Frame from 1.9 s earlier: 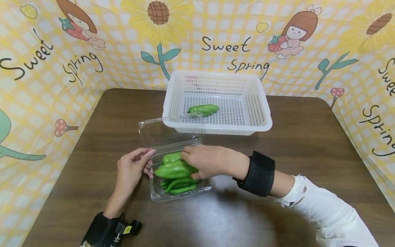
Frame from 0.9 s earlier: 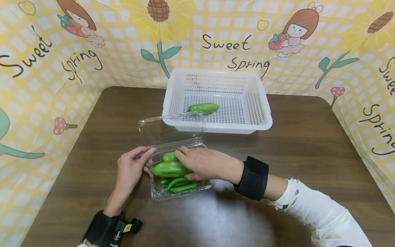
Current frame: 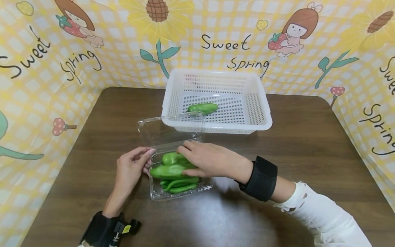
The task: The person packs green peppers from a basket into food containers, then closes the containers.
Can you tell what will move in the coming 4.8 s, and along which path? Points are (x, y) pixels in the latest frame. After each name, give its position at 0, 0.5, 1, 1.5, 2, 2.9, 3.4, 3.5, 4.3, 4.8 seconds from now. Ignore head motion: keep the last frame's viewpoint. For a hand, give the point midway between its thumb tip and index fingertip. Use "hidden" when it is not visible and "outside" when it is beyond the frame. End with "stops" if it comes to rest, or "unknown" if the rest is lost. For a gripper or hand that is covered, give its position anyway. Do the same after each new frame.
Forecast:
green pepper with thin stem: (203, 108) (203, 108) (203, 108) (203, 108) (203, 108) (203, 108) (201, 110) (202, 110) (206, 108) (211, 104)
right hand: (174, 164) (187, 143) (202, 102) (206, 85) (200, 87) (201, 104) (199, 110) (199, 111) (203, 111) (209, 106)

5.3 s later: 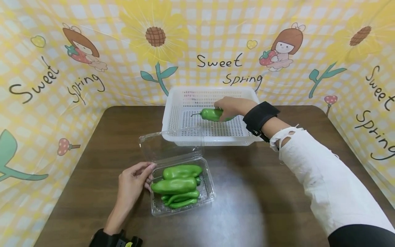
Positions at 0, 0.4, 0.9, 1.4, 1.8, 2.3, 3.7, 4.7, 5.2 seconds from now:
green pepper with thin stem: (214, 115) (219, 112) (227, 113) (236, 114) (244, 116) (244, 128) (194, 181) (184, 194) (183, 197)
right hand: (212, 117) (218, 116) (225, 116) (234, 119) (242, 122) (241, 134) (196, 181) (187, 192) (187, 195)

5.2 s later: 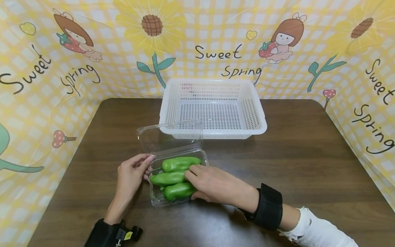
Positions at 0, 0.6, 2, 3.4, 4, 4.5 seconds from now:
left hand: (148, 156) (149, 156) (150, 157) (151, 156) (148, 154) (135, 156)
right hand: (185, 189) (182, 186) (177, 191) (192, 128) (193, 125) (199, 141)

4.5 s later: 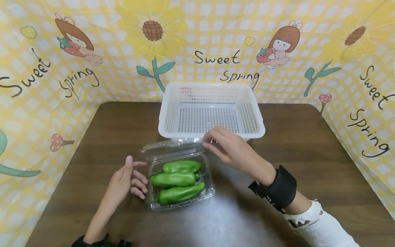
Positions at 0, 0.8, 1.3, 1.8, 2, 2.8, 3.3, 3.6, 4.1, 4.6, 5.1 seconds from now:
clear plastic clamshell container: (180, 178) (181, 181) (181, 181) (180, 181) (180, 181) (181, 181) (182, 182) (184, 181) (185, 179) (189, 178) (198, 179)
long light green pepper: (173, 180) (173, 180) (173, 180) (173, 180) (173, 180) (173, 180) (173, 180) (173, 180) (181, 177) (184, 176) (195, 177)
green pepper with thin stem: (181, 194) (181, 194) (181, 194) (181, 194) (181, 194) (181, 194) (181, 194) (181, 194) (187, 191) (189, 191) (198, 192)
left hand: (134, 160) (135, 178) (140, 182) (141, 182) (145, 184) (148, 190) (149, 191) (150, 191) (154, 190) (157, 188) (167, 188)
right hand: (198, 145) (204, 174) (206, 185) (205, 191) (205, 191) (204, 195) (207, 193) (207, 195) (207, 194) (210, 194) (219, 198)

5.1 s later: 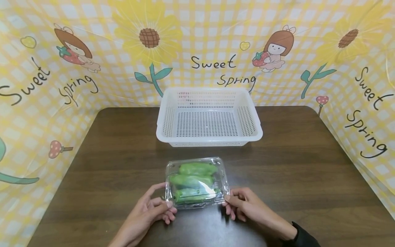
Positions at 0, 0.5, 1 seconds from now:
clear plastic clamshell container: (197, 183) (208, 183) (213, 183)
long light green pepper: (191, 180) (203, 180) (208, 179)
green pepper with thin stem: (196, 196) (207, 195) (213, 195)
left hand: (165, 192) (176, 191) (180, 190)
right hand: (217, 201) (228, 203) (233, 201)

